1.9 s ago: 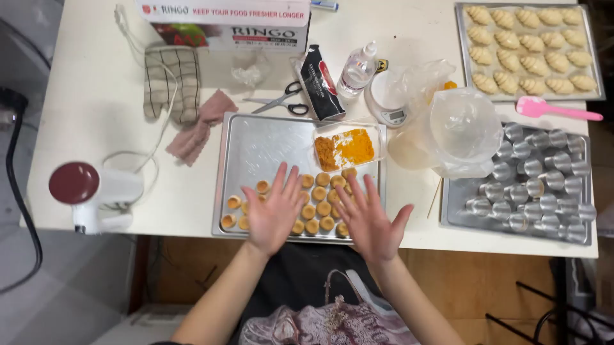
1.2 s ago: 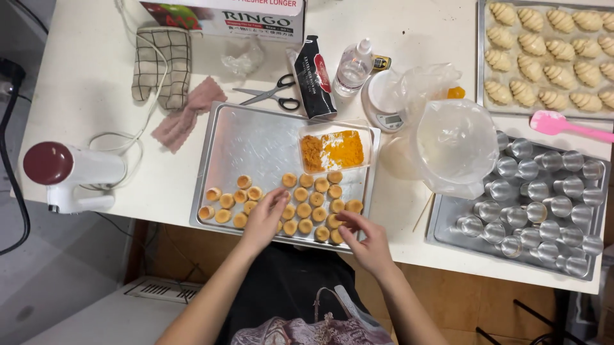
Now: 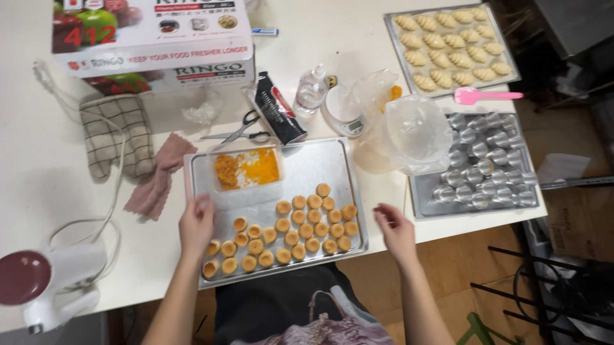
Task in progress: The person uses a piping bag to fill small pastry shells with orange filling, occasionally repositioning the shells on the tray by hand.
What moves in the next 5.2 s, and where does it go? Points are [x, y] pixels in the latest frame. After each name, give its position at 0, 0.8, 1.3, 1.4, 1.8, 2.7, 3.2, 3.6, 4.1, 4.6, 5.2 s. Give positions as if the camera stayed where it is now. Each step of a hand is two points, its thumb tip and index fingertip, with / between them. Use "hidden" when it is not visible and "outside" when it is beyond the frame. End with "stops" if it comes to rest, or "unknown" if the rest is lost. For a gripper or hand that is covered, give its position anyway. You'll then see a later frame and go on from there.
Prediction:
translucent plastic pitcher: [405, 136] [411, 129] [386, 15] stops
piping bag of orange filling: [394, 93] [394, 93] [394, 93] [394, 93] [380, 96] [393, 184] [378, 211] [387, 188] [381, 195] [374, 210] [384, 196]
left hand: [211, 203]/[209, 197] [255, 210]/[256, 203] [262, 201]/[262, 196] [262, 201]/[261, 195] [264, 203]/[263, 199] [375, 210]/[363, 176] [353, 203]/[371, 224] [368, 202]/[362, 186] [343, 194]/[357, 202] [354, 218]/[345, 203] [322, 231]/[321, 215]
right hand: [376, 214]/[377, 206] [433, 164]/[439, 153] [399, 24]/[394, 35] [390, 32]/[387, 40] [371, 129]/[373, 103] [409, 167]/[389, 177] [395, 178]/[379, 197] [399, 173]/[376, 180] [395, 161]/[382, 184] [383, 186]/[363, 195] [401, 162]/[389, 179]

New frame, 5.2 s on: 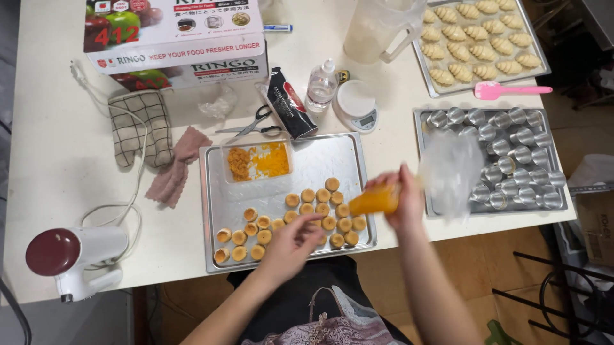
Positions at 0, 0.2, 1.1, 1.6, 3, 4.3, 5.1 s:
piping bag of orange filling: [379, 199] [393, 164] [379, 190] [377, 196] [374, 213] [361, 219] [360, 215]
small pastry shell: [224, 235] [224, 235] [224, 235] [224, 235] [229, 227] [283, 225] [284, 226]
left hand: [320, 235]/[321, 219] [291, 232]/[294, 221] [296, 214]/[296, 202] [253, 221]/[257, 212] [223, 244]/[224, 217] [298, 250]/[290, 210] [298, 250]/[290, 210]
right hand: [405, 166]/[392, 184] [405, 136]/[398, 147] [407, 155]/[400, 176] [412, 158]/[404, 180] [421, 180]/[407, 201] [440, 176]/[406, 217] [441, 174]/[405, 216]

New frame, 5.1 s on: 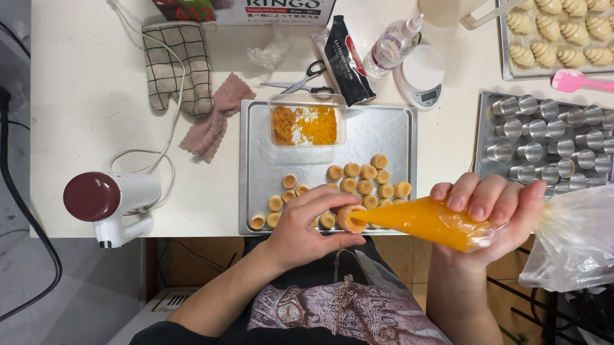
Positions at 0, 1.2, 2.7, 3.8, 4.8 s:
piping bag of orange filling: [441, 222] [446, 223] [455, 232] [464, 230] [464, 240]
right hand: [540, 190]/[489, 231] [557, 185]/[498, 231] [573, 187]/[512, 239] [595, 187]/[523, 240] [594, 195]/[524, 250]

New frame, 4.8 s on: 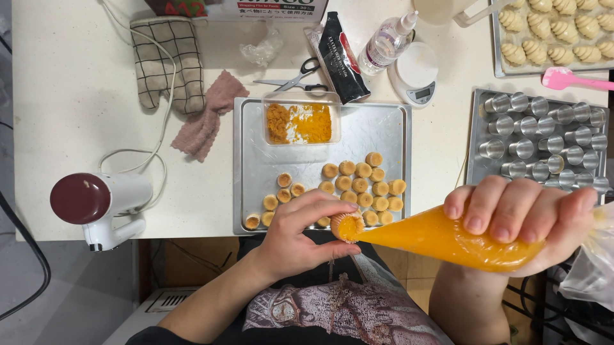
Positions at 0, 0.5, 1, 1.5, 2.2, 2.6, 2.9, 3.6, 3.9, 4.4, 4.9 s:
piping bag of orange filling: [462, 239] [451, 221] [445, 230] [462, 234] [458, 228] [444, 223] [448, 230] [444, 241] [446, 245] [450, 250] [457, 250]
small pastry shell: [347, 226] [342, 218] [339, 215] [320, 203] [260, 172] stops
small pastry shell: [284, 179] [284, 179] [284, 179] [284, 179] [284, 179] [287, 184] [289, 184] [341, 255] [344, 256] [347, 256] [347, 263]
left hand: [356, 254]/[353, 209] [352, 243]/[345, 200] [352, 242]/[341, 196] [335, 231]/[322, 187] [271, 184]/[255, 160] [281, 188]/[286, 169] [288, 194]/[289, 176] [340, 261]/[345, 223] [342, 261]/[347, 224] [344, 262]/[347, 224] [345, 265]/[349, 229]
right hand: [592, 194]/[522, 249] [539, 179]/[498, 228] [552, 193]/[495, 239] [586, 210]/[519, 250] [531, 212]/[497, 234] [508, 197]/[480, 224] [513, 207]/[486, 233] [539, 205]/[492, 249] [566, 217]/[500, 256] [574, 222]/[506, 265] [591, 225]/[515, 268]

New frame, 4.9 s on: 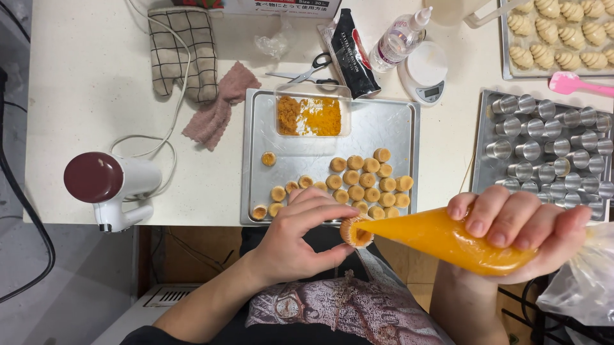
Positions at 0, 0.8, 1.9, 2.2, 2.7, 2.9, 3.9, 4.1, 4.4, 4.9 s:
piping bag of orange filling: [459, 240] [462, 240] [470, 253] [470, 253] [474, 255] [475, 258] [479, 252] [474, 248] [460, 251] [463, 257]
small pastry shell: [357, 231] [357, 234] [354, 230] [355, 232] [355, 233] [354, 232] [352, 231] [348, 224] [344, 216] [340, 217]
left hand: [349, 250]/[354, 214] [349, 253]/[354, 217] [347, 250]/[350, 214] [346, 252]/[350, 215] [347, 253]/[351, 216] [347, 252]/[351, 215] [347, 252]/[348, 215] [344, 245]/[345, 207] [344, 239]/[341, 204] [338, 243]/[335, 207]
right hand: [588, 214]/[515, 254] [592, 211]/[519, 253] [607, 221]/[532, 268] [611, 221]/[533, 269] outside/[538, 271] outside/[538, 275] outside/[549, 266] [612, 220]/[537, 264] [597, 233]/[522, 271] outside/[529, 279]

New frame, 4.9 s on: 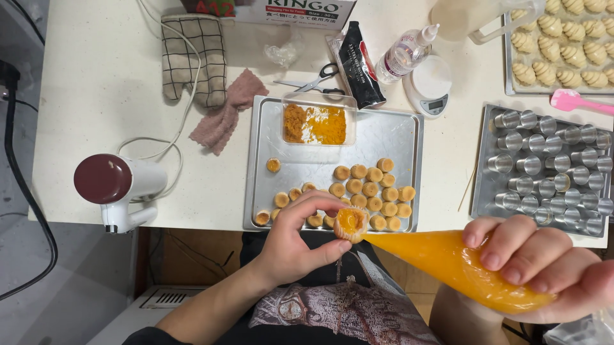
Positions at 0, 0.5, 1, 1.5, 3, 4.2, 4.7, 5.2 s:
piping bag of orange filling: [468, 266] [490, 257] [475, 255] [464, 246] [457, 257] [466, 256] [467, 256] [471, 258]
small pastry shell: [351, 222] [255, 175] [263, 185] [271, 181] stops
small pastry shell: [262, 218] [262, 218] [262, 218] [257, 215] [371, 233] stops
left hand: [344, 248]/[343, 211] [262, 187]/[254, 169] [265, 197]/[262, 177] [261, 230]/[258, 206] [360, 259]/[363, 217] stops
right hand: outside/[535, 291] [598, 269]/[543, 274] [572, 243]/[523, 270] [554, 232]/[507, 259] [584, 228]/[516, 271] [602, 231]/[527, 272] outside/[537, 273] outside/[540, 271]

